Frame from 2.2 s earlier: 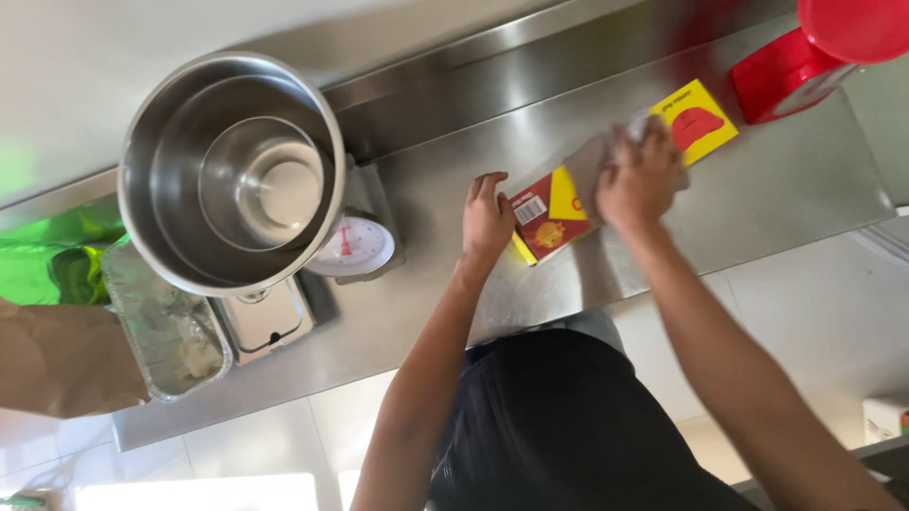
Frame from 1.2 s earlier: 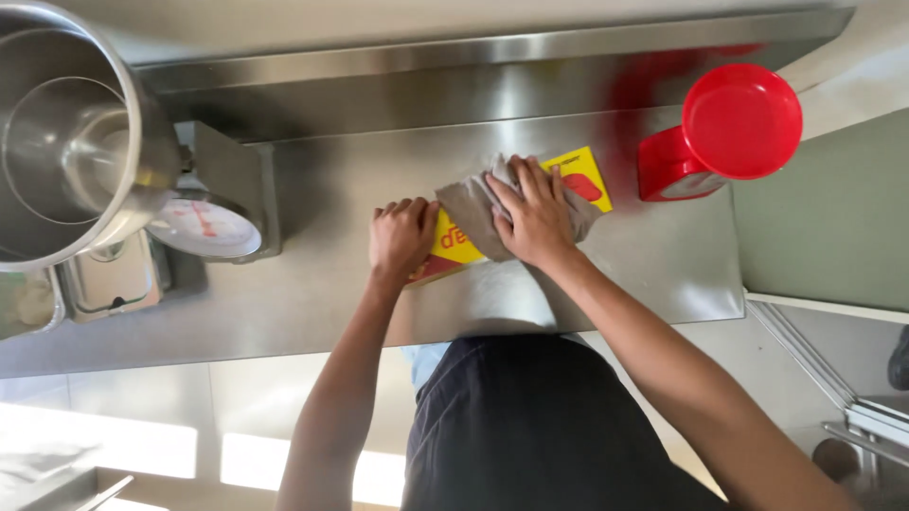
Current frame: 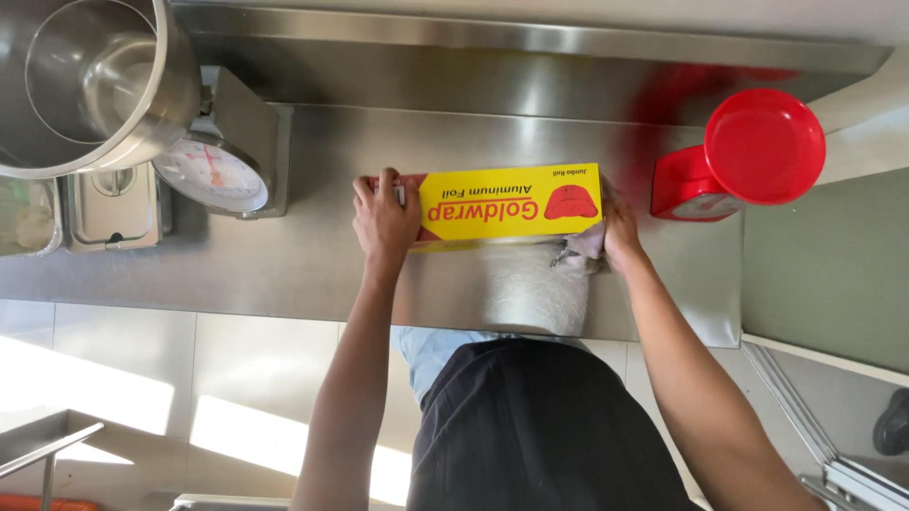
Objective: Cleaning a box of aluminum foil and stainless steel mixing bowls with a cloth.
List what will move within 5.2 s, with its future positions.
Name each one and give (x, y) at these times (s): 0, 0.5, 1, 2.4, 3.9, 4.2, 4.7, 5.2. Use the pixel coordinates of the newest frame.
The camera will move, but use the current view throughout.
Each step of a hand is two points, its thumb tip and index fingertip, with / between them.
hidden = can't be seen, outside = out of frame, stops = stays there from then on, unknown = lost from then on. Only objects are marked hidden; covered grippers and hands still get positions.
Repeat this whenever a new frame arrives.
yellow aluminum foil box: (491, 206) (464, 206) (434, 204) (417, 188) (490, 144) (521, 134) (526, 142) (516, 110)
gray cloth: (587, 241) (560, 249) (582, 213) (576, 213) (508, 250) (508, 250) (508, 250) (522, 239)
left hand: (409, 182)/(393, 176) (380, 181)/(351, 159) (340, 224)/(317, 172) (328, 174)/(316, 174) (412, 143)/(413, 120) (444, 135)/(447, 114) (450, 144)/(453, 137) (510, 246)/(499, 213)
right hand: (606, 197)/(604, 186) (563, 200)/(572, 180) (545, 191)/(546, 201) (548, 224)/(564, 208) (525, 156)/(541, 130) (559, 148)/(577, 118) (562, 155)/(579, 126) (550, 187)/(543, 179)

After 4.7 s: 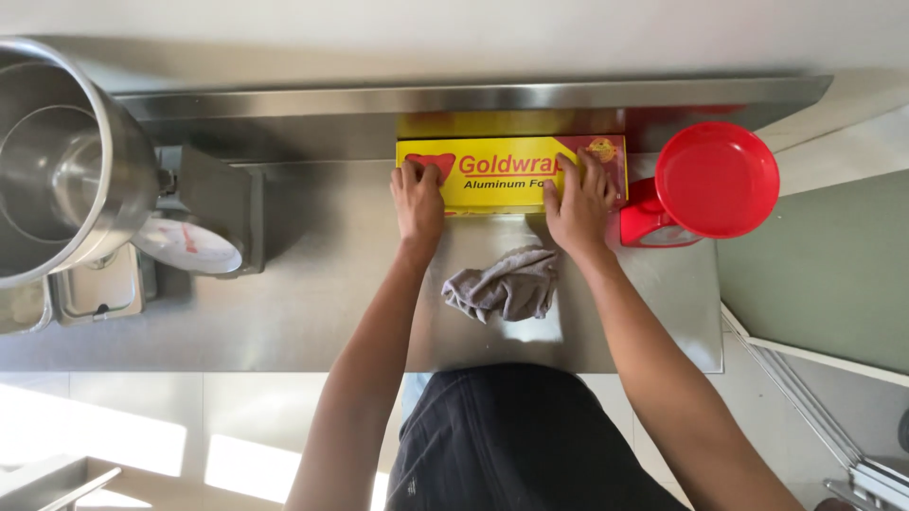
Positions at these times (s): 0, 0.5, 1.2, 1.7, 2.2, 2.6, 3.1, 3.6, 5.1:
yellow aluminum foil box: (511, 173) (523, 140) stops
gray cloth: (503, 285) (515, 265) (370, 289) (239, 328) (204, 331) (131, 312) (96, 287) (215, 352) (374, 293)
large steel mixing bowl: (36, 163) (36, 163) (36, 163) (36, 163) (36, 163) (7, 137) outside (206, 263) (446, 265)
small steel bowl: (51, 173) (51, 173) (51, 173) (51, 173) (51, 173) (51, 173) (16, 162) (220, 266) (429, 306)
left hand: (433, 180)/(437, 173) (501, 279)/(488, 245) (326, 317)/(317, 296) (178, 359)/(169, 347) (69, 287)/(70, 273) outside outside (180, 296)/(128, 232) (318, 305)/(315, 279)
right hand: (547, 185)/(563, 155) (536, 221)/(529, 213) (368, 295)/(360, 279) (207, 367)/(187, 342) (191, 226)/(201, 196) (130, 151)/(152, 96) (145, 204)/(155, 144) (307, 330)/(325, 294) (371, 299)/(363, 276)

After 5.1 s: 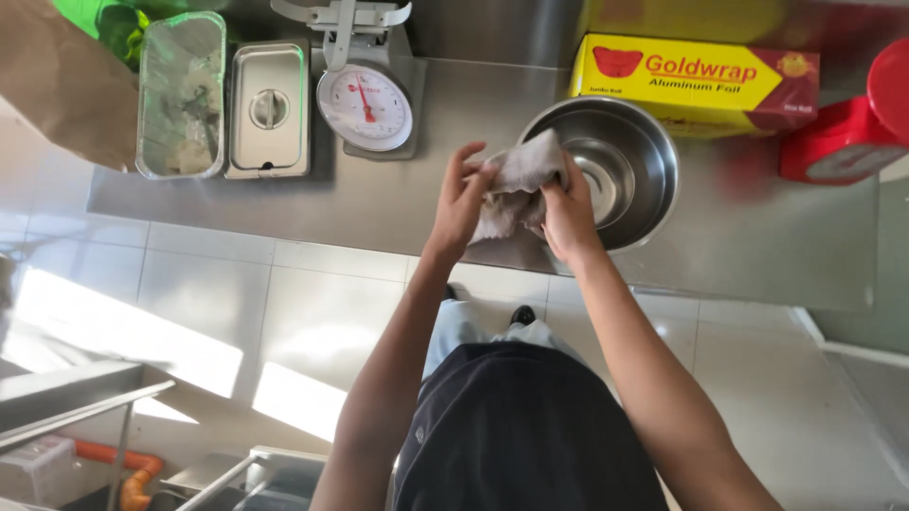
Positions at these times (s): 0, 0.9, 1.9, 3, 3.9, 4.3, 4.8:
gray cloth: (517, 185) (606, 216) (729, 140) (813, 176) (780, 211) (750, 202) (715, 210)
small steel bowl: (596, 185) (577, 180) (673, 143) (830, 172) (821, 221) (798, 185) (720, 196)
left hand: (485, 169)/(484, 145) (559, 172)/(542, 148) (651, 117)/(643, 92) (847, 180)/(861, 135) (816, 207)/(807, 177) (797, 203)/(810, 163) (709, 198)/(725, 157)
right hand: (537, 171)/(532, 149) (631, 177)/(621, 166) (730, 170)/(753, 128) (801, 174)/(795, 169) (778, 198)/(771, 195) (724, 218)/(730, 209) (721, 220)/(713, 203)

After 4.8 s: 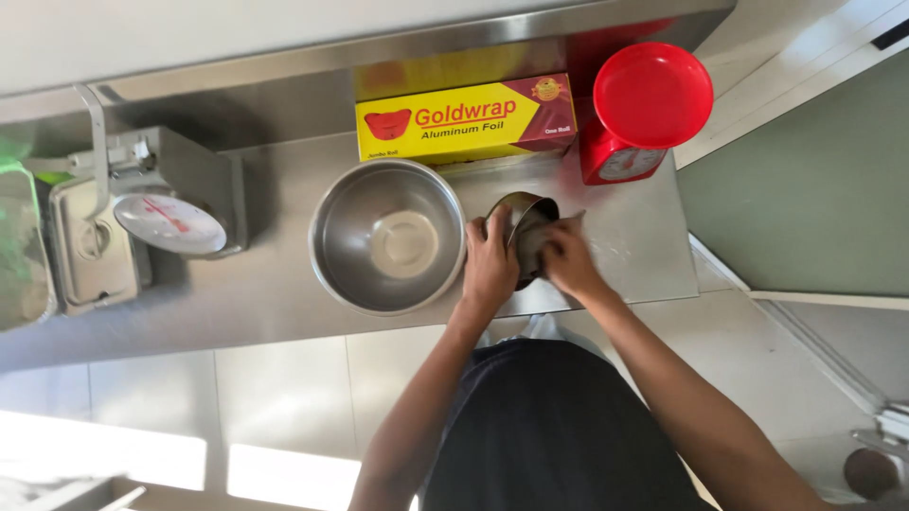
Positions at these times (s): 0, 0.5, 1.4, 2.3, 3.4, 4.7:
gray cloth: (543, 238) (604, 221) (607, 228) (567, 239) (548, 220) (580, 200)
small steel bowl: (520, 238) (539, 228) (545, 231) (520, 251) (497, 228) (512, 223)
left hand: (511, 242)/(507, 204) (507, 228)/(502, 186) (512, 249)/(500, 213) (503, 228)/(480, 205) (501, 231)/(474, 180) (471, 228)/(464, 213)
right hand: (550, 247)/(539, 232) (626, 231)/(623, 210) (588, 276)/(576, 273) (550, 308)/(536, 296) (514, 274)/(500, 256) (629, 190)/(618, 174)

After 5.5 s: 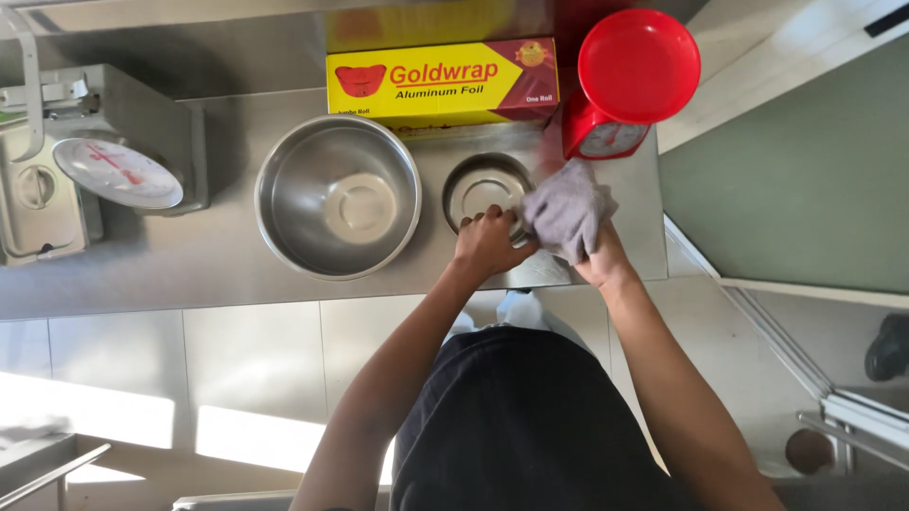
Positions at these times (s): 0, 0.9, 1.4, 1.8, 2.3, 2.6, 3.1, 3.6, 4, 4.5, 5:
gray cloth: (568, 209) (557, 196) (512, 184) (532, 172) (584, 217) (596, 190) (625, 239) (597, 184) (586, 166) (541, 163) (548, 159)
small steel bowl: (487, 194) (479, 201) (486, 208) (509, 206) (547, 212) (557, 204) (592, 177) (571, 215) (521, 183) (485, 198) (481, 187)
left hand: (536, 243)/(512, 218) (470, 170)/(466, 191) (487, 176)/(486, 196) (519, 182)/(508, 196) (549, 174)/(544, 201) (530, 161)/(534, 204) (497, 170)/(519, 210) (567, 166)/(551, 200) (556, 157)/(544, 193) (524, 168)/(516, 199) (371, 165)/(416, 208)
right hand: (587, 206)/(570, 194) (560, 183)/(570, 161) (513, 189)/(514, 151) (535, 195)/(538, 152) (578, 176)/(579, 179) (597, 175)/(590, 179) (626, 140)/(611, 144) (579, 162)/(579, 171) (567, 160)/(573, 121) (523, 196)/(547, 145) (545, 122)/(532, 116)

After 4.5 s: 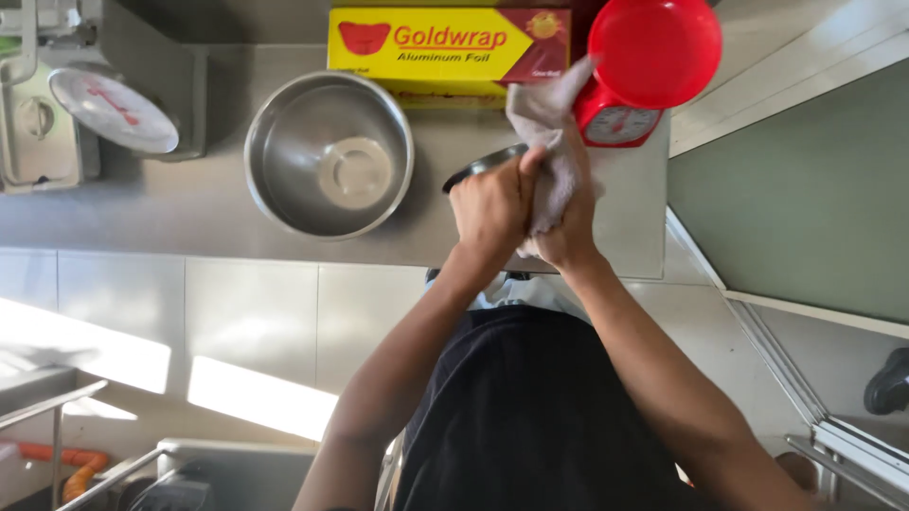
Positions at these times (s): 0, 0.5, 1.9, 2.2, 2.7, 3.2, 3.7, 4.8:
gray cloth: (551, 142) (566, 145) (590, 171) (615, 157) (599, 179) (543, 218) (510, 186) (515, 227)
small steel bowl: (490, 173) (487, 162) (502, 157) (543, 179) (575, 125) (524, 137) (456, 134) (459, 90)
left hand: (533, 144)/(522, 177) (378, 128)/(419, 177) (421, 106)/(423, 154) (533, 185)/(535, 179) (568, 122)/(556, 165) (501, 138)/(505, 181) (389, 107)/(420, 122) (495, 140)/(462, 150)
right hand: (529, 174)/(559, 124) (559, 100)/(546, 94) (584, 87)/(564, 110) (595, 124)/(602, 115) (566, 173)/(632, 108) (547, 117)/(520, 114) (483, 98)/(484, 80) (527, 82)/(512, 77)

